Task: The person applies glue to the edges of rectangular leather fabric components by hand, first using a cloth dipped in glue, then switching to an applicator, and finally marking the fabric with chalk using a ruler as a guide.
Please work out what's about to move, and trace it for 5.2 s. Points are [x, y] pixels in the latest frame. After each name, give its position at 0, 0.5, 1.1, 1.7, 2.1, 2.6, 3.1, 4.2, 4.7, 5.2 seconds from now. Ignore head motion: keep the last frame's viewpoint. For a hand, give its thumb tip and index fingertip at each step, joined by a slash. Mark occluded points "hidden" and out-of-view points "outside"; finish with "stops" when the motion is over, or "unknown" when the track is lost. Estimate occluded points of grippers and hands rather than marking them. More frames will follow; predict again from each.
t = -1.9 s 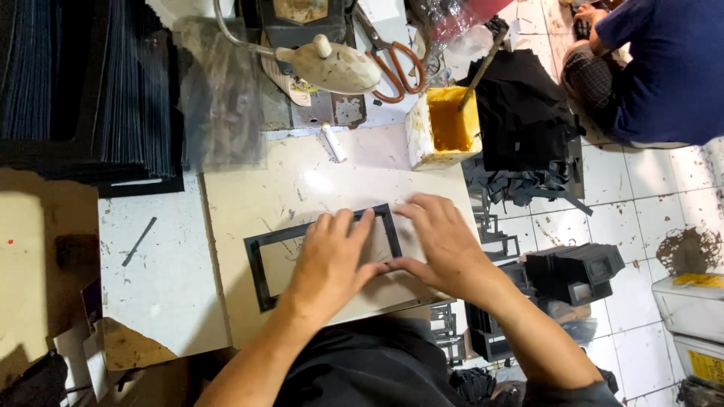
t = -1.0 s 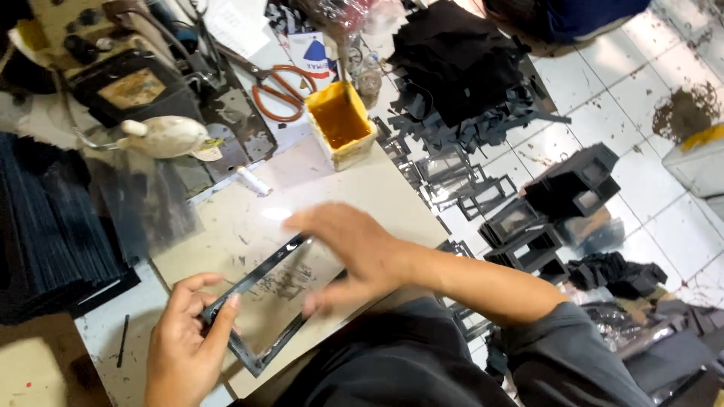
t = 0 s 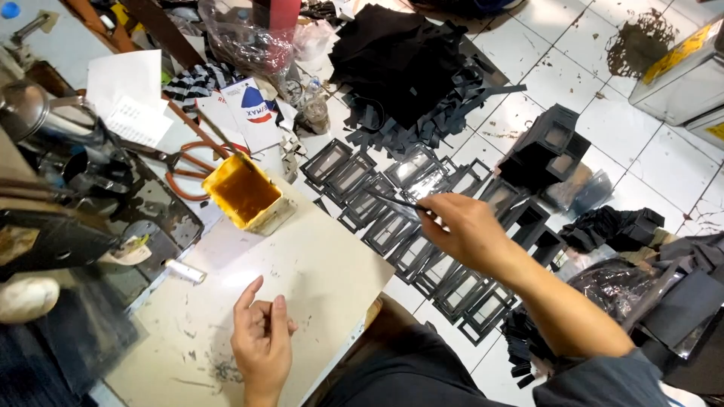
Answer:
black rectangular frame with clear window: [398, 203] [369, 208] hidden hidden hidden hidden hidden hidden hidden hidden
black rectangular leather frame: hidden hidden hidden outside outside outside [217, 354] [231, 327] stops
small white glue applicator: [184, 271] [184, 271] [184, 271] [208, 246] [221, 259] [217, 275] [247, 183] [263, 177] [157, 270] [178, 277]
left hand: [284, 302]/[261, 278] [296, 302]/[275, 282] [289, 289]/[272, 272] outside outside outside [192, 330]/[162, 299] [201, 344]/[156, 309] [204, 340]/[148, 307] [203, 337]/[137, 305]
right hand: [424, 218]/[421, 210] [382, 220]/[374, 213] [411, 201]/[413, 200] [215, 255]/[229, 239] [238, 270]/[241, 260] [230, 278]/[224, 263] [260, 176]/[253, 164] [259, 163]/[260, 154] [189, 238]/[167, 223] [181, 269]/[179, 263]

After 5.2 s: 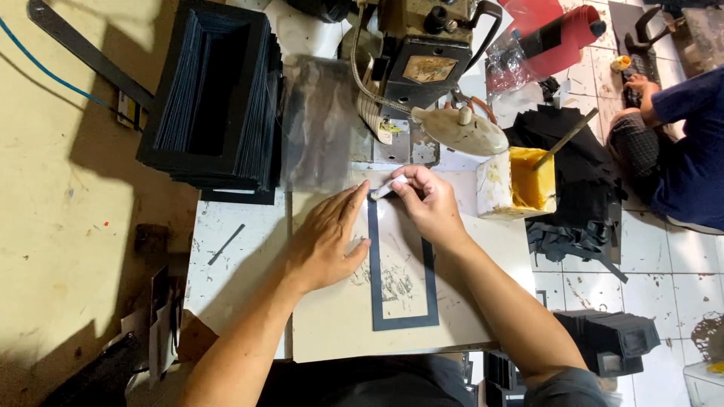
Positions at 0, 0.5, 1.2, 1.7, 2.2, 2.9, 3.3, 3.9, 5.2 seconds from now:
small white glue applicator: [388, 188] [386, 192] [383, 194] [385, 235] [388, 282] [448, 294] [536, 175] [543, 183] [371, 257]
left hand: [366, 243]/[362, 181] [365, 241]/[358, 179] [365, 240]/[359, 179] [363, 239]/[359, 180] [366, 234]/[360, 179] [363, 233]/[358, 177] [405, 330]/[404, 313] [358, 298]/[335, 263] [349, 241]/[341, 234]
right hand: [394, 184]/[392, 178] [393, 189]/[392, 184] [389, 193]/[389, 183] [395, 238]/[388, 223] [401, 288]/[391, 272] [465, 303]/[459, 289] [544, 174]/[545, 162] [553, 177]/[551, 172] [379, 258]/[371, 249]

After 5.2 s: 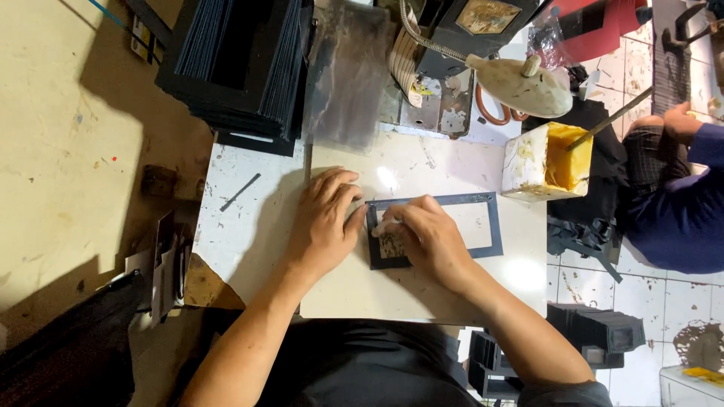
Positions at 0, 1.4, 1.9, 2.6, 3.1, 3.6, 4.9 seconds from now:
black rectangular leather frame: [434, 231] [424, 241] [419, 241] [423, 232] stops
small white glue applicator: [387, 226] [574, 161] [573, 170] [417, 159] [411, 163] [409, 210] [411, 164]
left hand: [364, 208]/[356, 200] [364, 224]/[371, 202] [384, 222]/[382, 163] [387, 212]/[389, 145] stops
right hand: [395, 229]/[388, 218] [577, 160]/[578, 149] [587, 161]/[582, 156] [425, 156]/[423, 148] [418, 158]/[416, 151] [419, 210]/[414, 196] [417, 163]/[418, 152]

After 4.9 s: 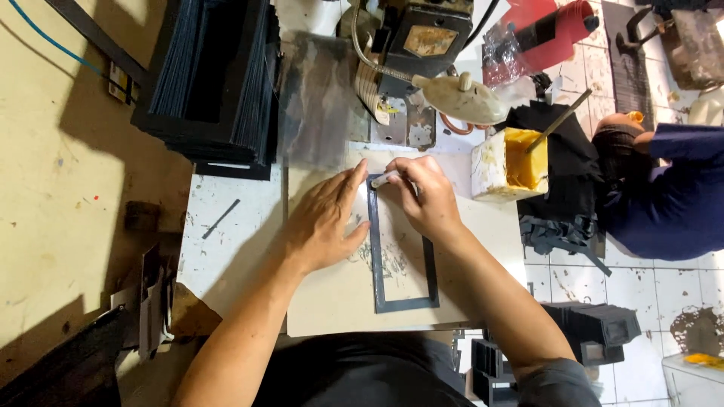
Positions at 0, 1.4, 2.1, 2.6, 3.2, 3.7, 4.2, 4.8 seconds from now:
black rectangular leather frame: [403, 242] [401, 236] [401, 242] [414, 262] [407, 256] stops
small white glue applicator: [386, 179] [522, 211] [530, 158] [535, 175] [365, 226] [364, 232] [364, 274] [419, 166]
left hand: [366, 224]/[359, 159] [374, 236]/[378, 186] [328, 259]/[316, 235] [343, 261]/[337, 225] [339, 239]/[340, 226] [343, 240]/[344, 226] [347, 244]/[343, 227] [340, 243]/[338, 226]
right hand: [392, 177]/[392, 167] [545, 208]/[540, 202] [535, 155]/[537, 146] [536, 173]/[536, 170] [375, 226]/[370, 213] [374, 231]/[371, 219] [374, 278]/[366, 267] [435, 185]/[429, 173]

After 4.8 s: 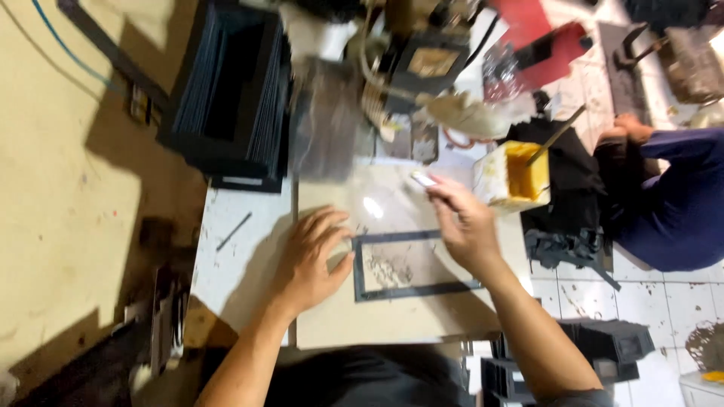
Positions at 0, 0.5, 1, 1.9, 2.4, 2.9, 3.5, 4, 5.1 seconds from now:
clear plastic sheet: [325, 119] [325, 119] [334, 114] [403, 278] [403, 280] [402, 281] [399, 281] stops
left hand: [350, 256]/[348, 239] [354, 249]/[353, 231] [370, 158]/[355, 129] [335, 304]/[337, 306] [344, 292]/[335, 306] [344, 291]/[332, 306] [342, 290]/[329, 307] [342, 288]/[329, 306] [343, 286]/[326, 297]
right hand: [440, 199]/[434, 187] [434, 228]/[435, 199] [453, 262]/[458, 237] [468, 296]/[462, 299] [462, 294]/[465, 296] [460, 293]/[466, 295] [457, 291]/[466, 298] [460, 293]/[467, 301] [468, 292]/[478, 275]

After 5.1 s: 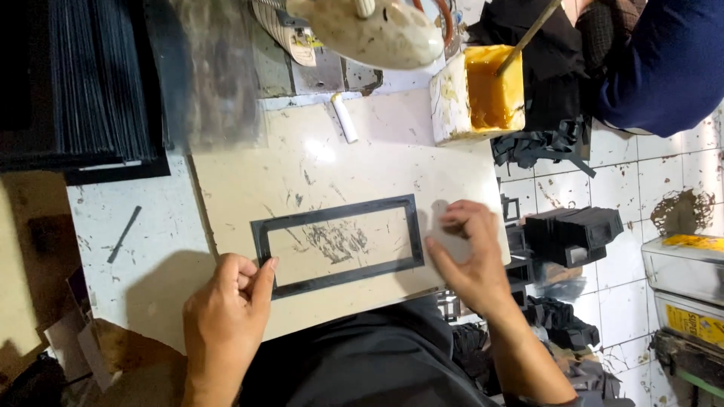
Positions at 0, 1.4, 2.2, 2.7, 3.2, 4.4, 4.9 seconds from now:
left hand: [276, 266]/[256, 283] [286, 306]/[266, 282] [301, 249]/[290, 215] [377, 242]/[367, 212] [398, 266]/[381, 211] [301, 237]/[277, 207] [344, 315]/[335, 281]
right hand: [428, 247]/[439, 226] [264, 234]/[252, 141] [343, 214]/[361, 149] [384, 212]/[417, 152] [404, 247]/[433, 178] [417, 215]/[410, 158] [351, 269]/[374, 201]

